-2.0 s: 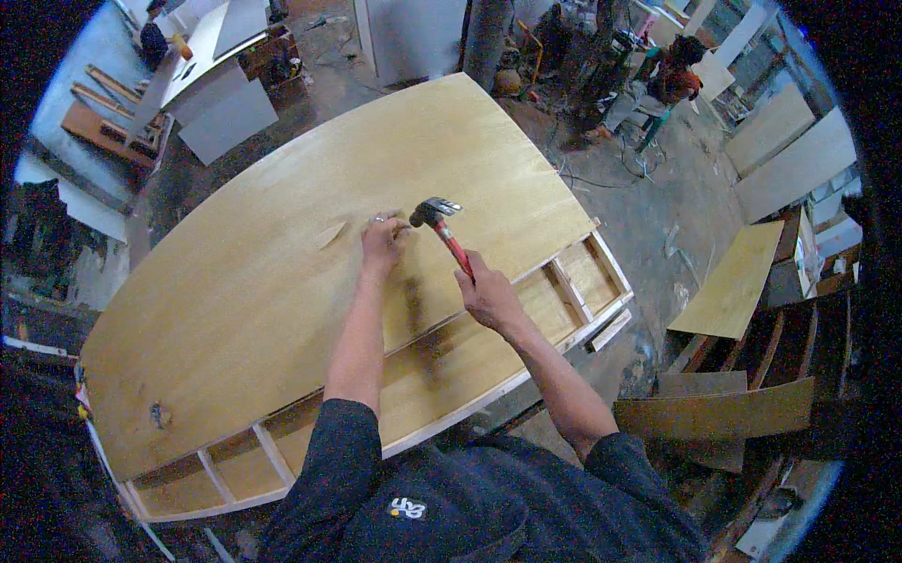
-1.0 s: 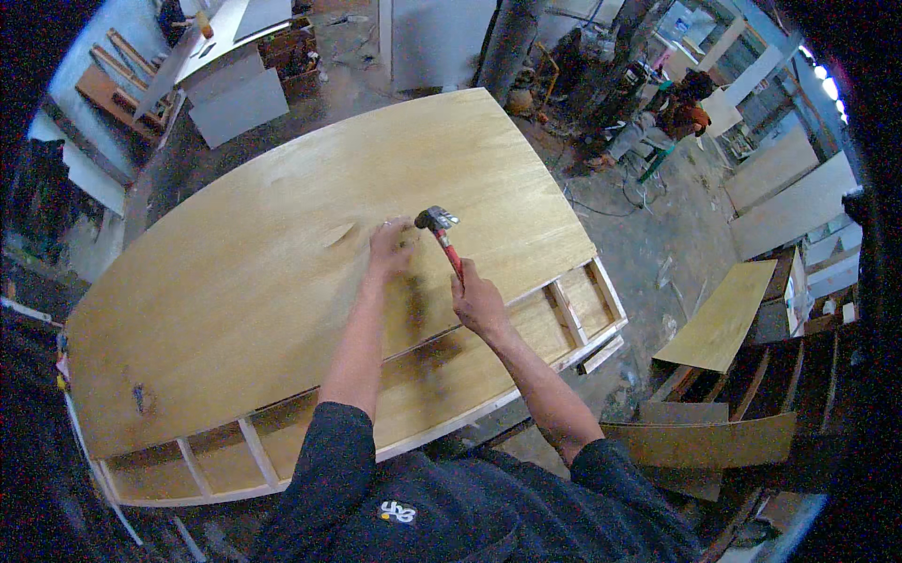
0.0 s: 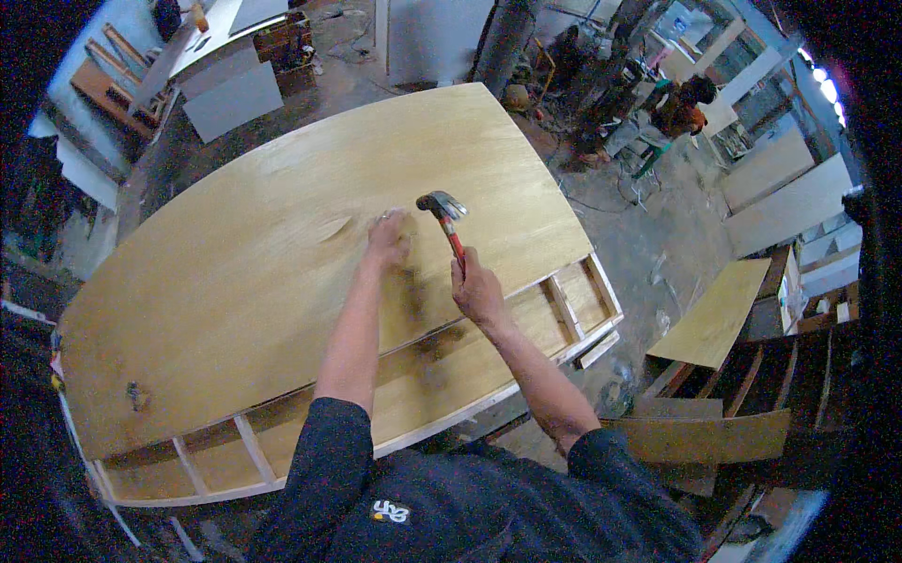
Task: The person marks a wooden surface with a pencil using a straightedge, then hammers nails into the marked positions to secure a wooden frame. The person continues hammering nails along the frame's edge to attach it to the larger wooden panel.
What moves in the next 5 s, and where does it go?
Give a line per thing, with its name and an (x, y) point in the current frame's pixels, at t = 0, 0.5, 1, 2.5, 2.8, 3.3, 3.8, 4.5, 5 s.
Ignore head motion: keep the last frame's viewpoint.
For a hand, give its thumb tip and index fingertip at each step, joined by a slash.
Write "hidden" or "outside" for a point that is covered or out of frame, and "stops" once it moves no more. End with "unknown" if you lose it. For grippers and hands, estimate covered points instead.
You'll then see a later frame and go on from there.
claw hammer with red and black handle: (454, 241) (448, 239) (449, 247) (445, 242) (446, 235) (496, 335) (511, 371) (498, 372) (494, 383)
left hand: (405, 240)/(405, 214) (401, 239)/(404, 212) (398, 236)/(406, 210) (427, 300)/(411, 268) (427, 301)/(410, 268) (427, 290)/(410, 257) (425, 270)/(405, 241) (436, 332)/(432, 293) (434, 304)/(426, 269)
right hand: (454, 264)/(463, 258) (453, 264)/(461, 258) (456, 270)/(465, 264) (448, 259)/(456, 254) (447, 252)/(456, 249) (491, 343)/(488, 348) (504, 381)/(500, 384) (492, 382)/(489, 378) (489, 396)/(492, 377)

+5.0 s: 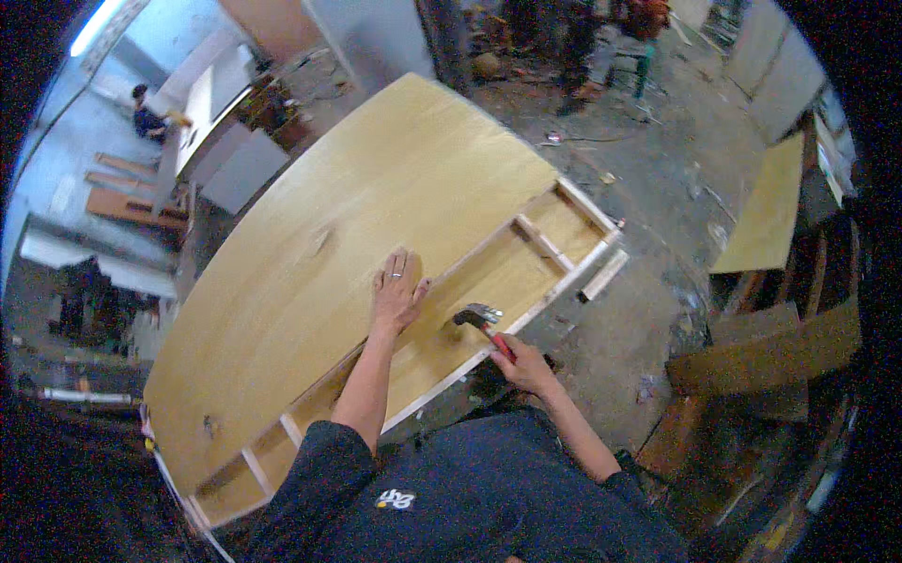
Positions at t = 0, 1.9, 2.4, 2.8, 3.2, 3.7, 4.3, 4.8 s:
claw hammer with red and black handle: (498, 342) (492, 343) (493, 343) (507, 338) (520, 328) (531, 317) (537, 311) (528, 314)
left hand: (422, 283)/(406, 254) (454, 253)/(448, 222) (438, 267)/(434, 239) (314, 359)/(298, 345) (319, 401)/(294, 395) (312, 399)/(281, 410) (309, 402)/(280, 420) (306, 405)/(276, 421)
right hand: (492, 356)/(497, 336) (488, 357)/(487, 338) (490, 358)/(489, 337) (502, 353)/(505, 334) (516, 342)/(514, 328) (530, 332)/(527, 319) (532, 324)/(530, 311) (524, 330)/(523, 316)

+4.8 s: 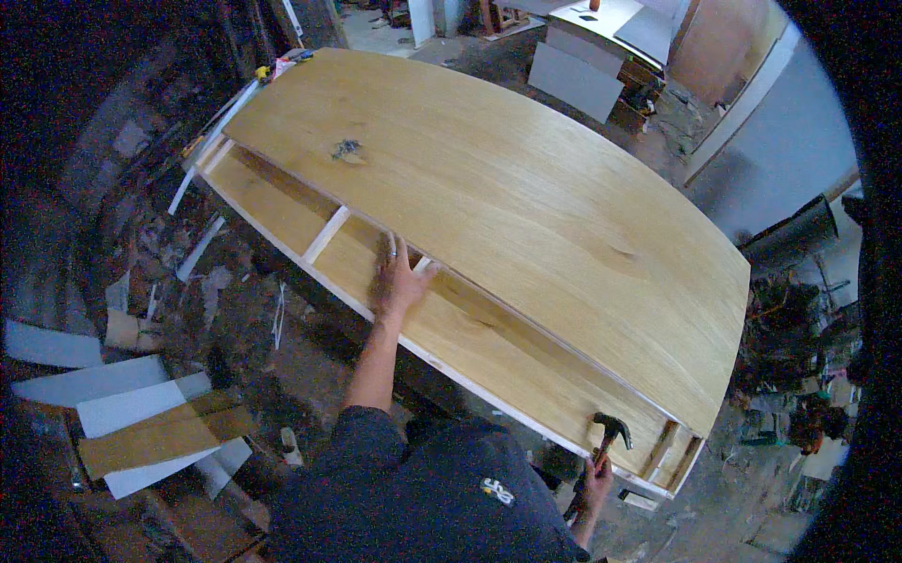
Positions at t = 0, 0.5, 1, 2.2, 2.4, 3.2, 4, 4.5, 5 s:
left hand: (435, 267)/(395, 233) (434, 266)/(395, 234) (437, 269)/(407, 232) (464, 291)/(458, 245) stops

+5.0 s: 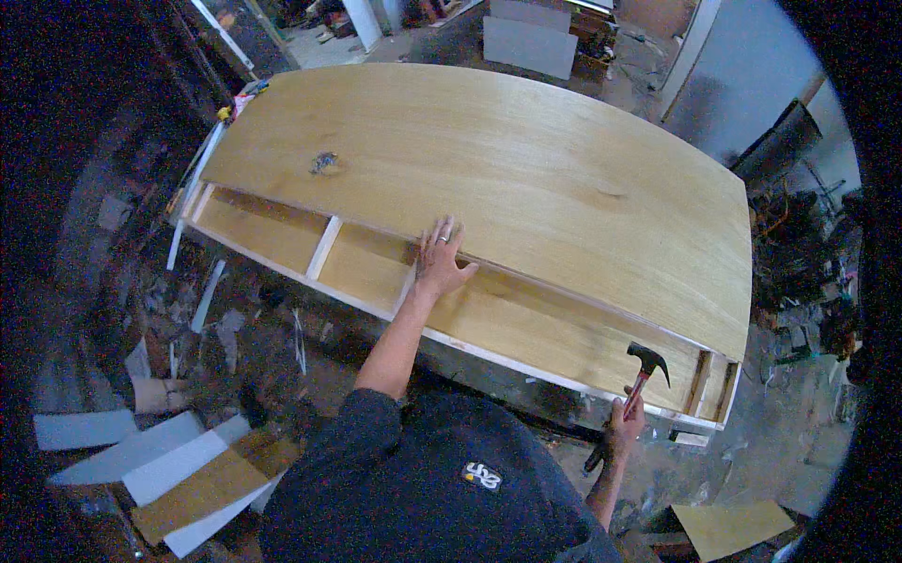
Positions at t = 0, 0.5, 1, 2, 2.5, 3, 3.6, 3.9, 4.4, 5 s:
claw hammer with red and black handle: (633, 396) (573, 362) (583, 368) (570, 356) (556, 349) (552, 346) (538, 334) (536, 326) stops
small bunch of nails: hidden hidden (323, 177) (329, 173) (345, 194) (462, 232) (448, 234) (439, 231) stops
left hand: (473, 265)/(460, 226) (339, 182)/(335, 176) (330, 178)/(327, 166) (329, 179)/(322, 175) (355, 196)/(356, 192) (473, 238)/(477, 233) (459, 233)/(464, 229) (451, 234)/(452, 228) stops
right hand: (619, 401)/(627, 390) (556, 359)/(567, 354) (571, 363)/(575, 363) (552, 360)/(558, 356) (542, 355)/(549, 348) (540, 351)/(551, 344) (524, 338)/(536, 336) (520, 339)/(530, 335) stops

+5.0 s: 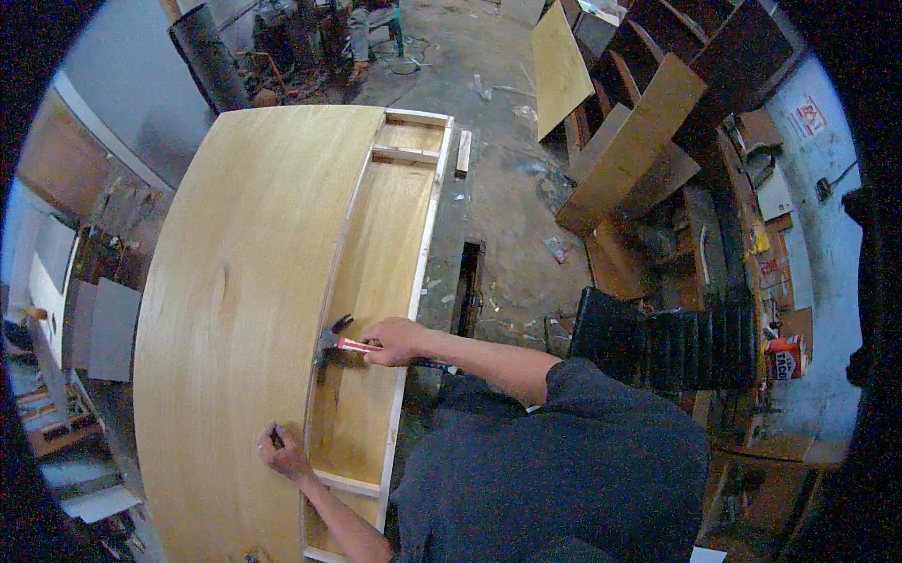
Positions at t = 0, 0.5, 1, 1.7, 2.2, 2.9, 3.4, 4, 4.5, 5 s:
claw hammer with red and black handle: (359, 348) (360, 348) (360, 347) (378, 333) (379, 338) (382, 347) (324, 386) (302, 395) stops
small bunch of nails: (276, 436) (276, 438) (277, 435) (285, 419) (283, 420) (284, 412) (284, 411) (284, 408) (281, 408) hidden
left hand: (278, 429)/(273, 427) (277, 428)/(274, 426) (278, 428)/(274, 427) (287, 414)/(283, 411) (284, 412)/(280, 409) (287, 405)/(282, 402) (285, 404)/(281, 400) (287, 400)/(282, 400) (294, 403)/(275, 399) (304, 403)/(266, 392)
right hand: (369, 362)/(367, 349) (368, 361)/(364, 345) (369, 362)/(364, 347) (385, 344)/(381, 328) (383, 344)/(381, 333) (392, 363)/(382, 351) (341, 392)/(320, 377) (320, 399)/(299, 390) stops

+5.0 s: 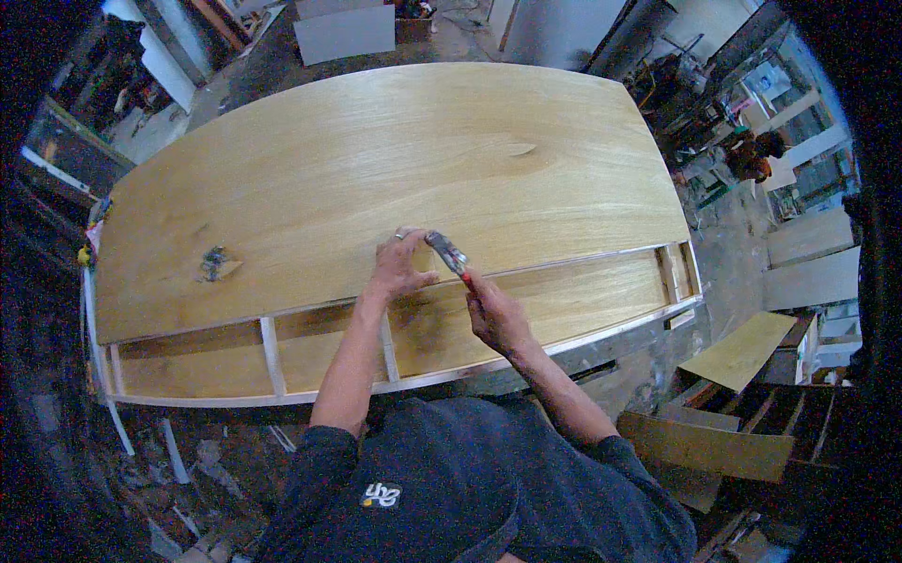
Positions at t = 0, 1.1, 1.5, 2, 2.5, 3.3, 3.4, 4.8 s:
claw hammer with red and black handle: (465, 276) (513, 321) (514, 315) (502, 306) (515, 301) (475, 241) (472, 236) (452, 225)
small bunch of nails: hidden (260, 278) (228, 265) (280, 270) (392, 205) (405, 206) (405, 206) (400, 198)
left hand: (434, 274)/(425, 231) (265, 268)/(263, 267) (234, 264)/(228, 269) (288, 269)/(288, 267) (403, 202)/(403, 192) (415, 205)/(412, 195) (415, 205)/(412, 195) (404, 202)/(400, 180)
right hand: (473, 294)/(468, 269) (507, 338)/(509, 319) (506, 328)/(512, 307) (493, 323)/(501, 298) (499, 342)/(506, 330) (483, 289)/(490, 277) (481, 285)/(489, 272) (468, 270)/(475, 253)

